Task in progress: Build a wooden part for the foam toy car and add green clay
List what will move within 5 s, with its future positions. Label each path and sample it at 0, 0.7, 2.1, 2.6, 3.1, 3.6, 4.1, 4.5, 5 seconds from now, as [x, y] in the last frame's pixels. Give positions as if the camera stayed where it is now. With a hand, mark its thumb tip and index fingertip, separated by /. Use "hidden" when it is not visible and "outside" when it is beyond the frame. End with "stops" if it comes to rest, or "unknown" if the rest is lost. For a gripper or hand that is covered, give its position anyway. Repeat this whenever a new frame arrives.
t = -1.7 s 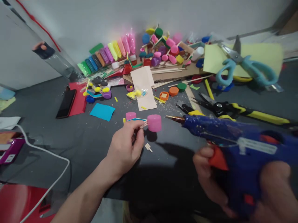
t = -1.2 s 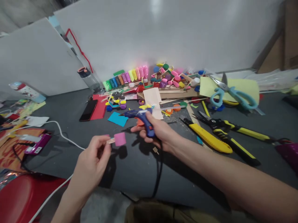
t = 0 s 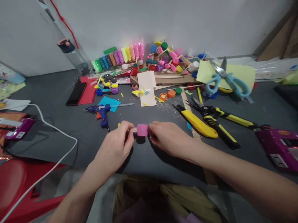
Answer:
pink and blue toy car: [137, 130] [146, 131] [150, 130] [149, 129] [143, 133] stops
small wooden stick piece: hidden [161, 129] [160, 143] [158, 129] [155, 130] stops
left hand: [133, 131]/[135, 130] [151, 138]/[154, 126] [159, 146]/[162, 157] [136, 138]/[132, 116] [135, 138]/[137, 126] [136, 137]/[138, 128] stops
right hand: [152, 136]/[152, 137] [162, 128]/[162, 132] [162, 141]/[161, 145] [162, 127]/[160, 133] [158, 131]/[156, 133] [158, 128]/[157, 133] [156, 128]/[156, 132] [156, 128]/[154, 131] [156, 128]/[154, 131]

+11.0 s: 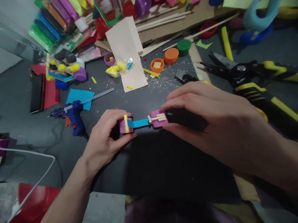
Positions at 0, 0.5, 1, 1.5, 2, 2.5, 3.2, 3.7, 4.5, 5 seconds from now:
right hand: [168, 118]/[162, 111] [165, 126]/[160, 112] [170, 116]/[170, 120] [169, 115]/[167, 121] [168, 115]/[167, 120] [168, 115]/[167, 120] [167, 115]/[168, 121] [168, 115]/[167, 123] [168, 116]/[170, 121] [165, 116]/[163, 117]

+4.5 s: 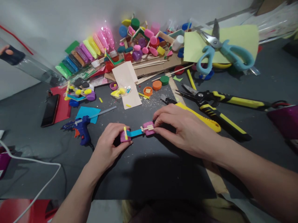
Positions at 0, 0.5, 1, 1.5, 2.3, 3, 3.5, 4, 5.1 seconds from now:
left hand: [131, 139]/[129, 131] [131, 139]/[129, 131] [131, 138]/[130, 131] [131, 139]/[130, 131] [131, 138]/[130, 131] [133, 140]/[130, 129] [149, 186]/[126, 131] [161, 166]/[140, 126] unknown
right hand: [155, 126]/[157, 130] [152, 127]/[152, 128] stops

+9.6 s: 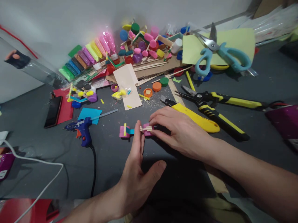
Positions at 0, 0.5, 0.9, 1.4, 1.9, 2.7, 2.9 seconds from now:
pink and blue toy car: [136, 131] [135, 131] [137, 131] [139, 128] [138, 125] stops
small wooden stick piece: [149, 129] [148, 129] [149, 123] stops
left hand: [160, 159]/[138, 125] [160, 159]/[137, 123] [160, 164]/[134, 128] [134, 172]/[104, 142] [132, 132]/[132, 124] [131, 131]/[130, 120] [131, 131]/[131, 121]
right hand: [151, 128]/[150, 128] [153, 128]/[151, 124] [150, 135]/[149, 127] [155, 129]/[151, 120] [152, 126]/[149, 116] stops

